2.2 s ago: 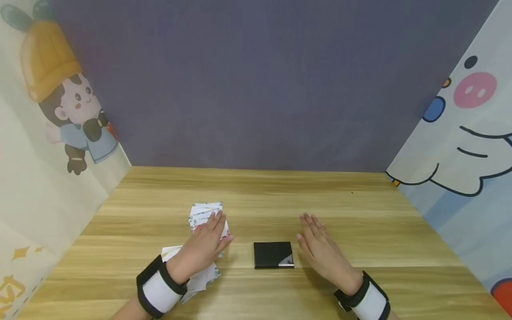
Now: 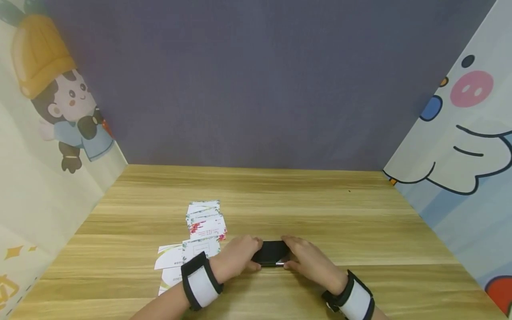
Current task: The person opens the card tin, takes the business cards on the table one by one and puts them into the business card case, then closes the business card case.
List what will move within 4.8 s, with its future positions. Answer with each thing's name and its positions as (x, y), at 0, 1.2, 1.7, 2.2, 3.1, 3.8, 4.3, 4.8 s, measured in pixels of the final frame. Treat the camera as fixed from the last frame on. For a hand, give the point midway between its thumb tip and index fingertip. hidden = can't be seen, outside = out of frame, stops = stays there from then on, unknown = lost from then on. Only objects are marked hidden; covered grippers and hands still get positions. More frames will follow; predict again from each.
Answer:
white business card with yellow curve: (173, 277) hidden hidden hidden (184, 275) (184, 272) (191, 254) (219, 246)
left hand: (262, 263) (262, 232) (260, 222) (247, 223) (182, 278) (175, 280) (181, 255) unknown

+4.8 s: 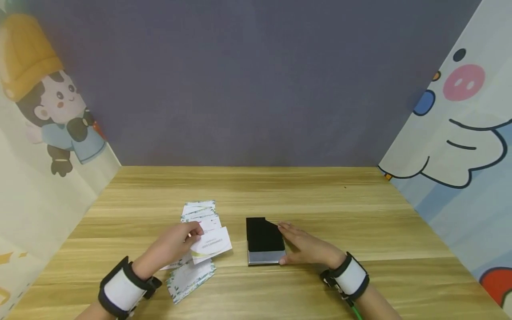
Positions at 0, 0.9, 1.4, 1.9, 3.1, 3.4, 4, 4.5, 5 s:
white business card with yellow curve: (215, 247) (262, 232) (265, 236) hidden (267, 246) stops
white business card with green leafy border: (191, 271) (191, 271) (191, 271) (191, 271) (191, 271) (191, 271) (195, 267) (195, 266) (196, 262)

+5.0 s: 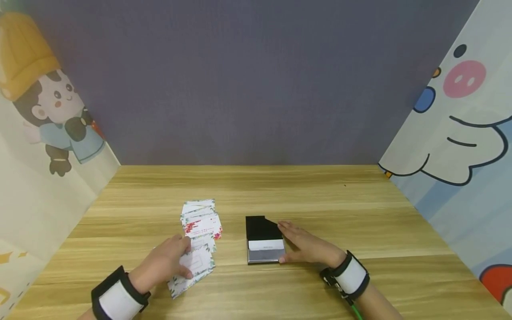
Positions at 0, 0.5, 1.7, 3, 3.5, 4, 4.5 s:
white business card with green leafy border: (196, 261) (195, 256) (253, 235) (266, 242) stops
left hand: (190, 269) (192, 252) (249, 229) (266, 239) (265, 246) (258, 241) (217, 244)

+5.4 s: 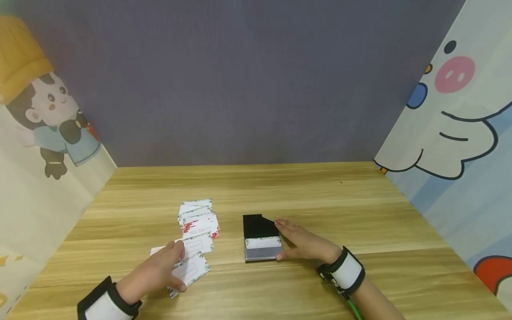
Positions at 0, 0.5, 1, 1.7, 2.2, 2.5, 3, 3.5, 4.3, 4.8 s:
black business card case: (262, 239) hidden hidden hidden hidden (263, 244) (263, 249) (263, 250) hidden hidden
white business card with green leafy border: (190, 268) (190, 266) (191, 255) (217, 243) (238, 235) (249, 231) (261, 231) (263, 235) (264, 239) (264, 242)
left hand: (184, 278) (185, 274) (188, 256) (214, 242) (234, 232) (246, 230) (260, 228) (263, 231) (261, 240) (261, 241)

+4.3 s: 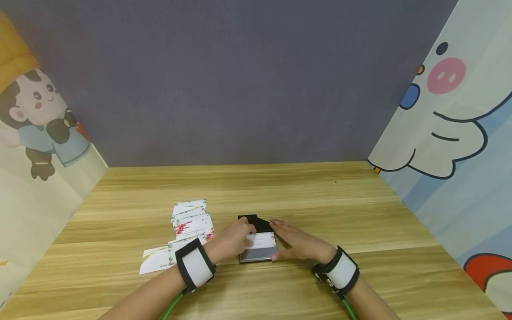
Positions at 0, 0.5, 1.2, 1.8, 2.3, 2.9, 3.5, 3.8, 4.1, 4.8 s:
white business card with green leafy border: (181, 279) (181, 279) (181, 279) (181, 279) (181, 275) (184, 272) (183, 260) (192, 256) (204, 251) (236, 239)
left hand: (256, 240) (256, 241) (235, 234) (201, 244) (177, 274) (176, 281) (180, 262) (188, 254) (202, 248) (235, 237)

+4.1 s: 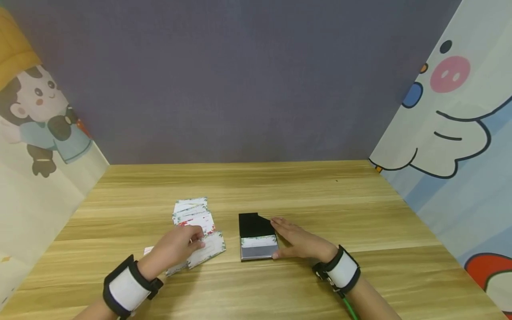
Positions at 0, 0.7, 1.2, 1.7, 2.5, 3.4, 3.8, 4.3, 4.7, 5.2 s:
white business card with green leafy border: (206, 249) (238, 237) (252, 232) (258, 233) (259, 238) stops
left hand: (204, 246) (236, 235) (251, 229) (258, 229) (257, 239) (252, 239) (229, 235) (195, 244) (180, 256) (177, 259)

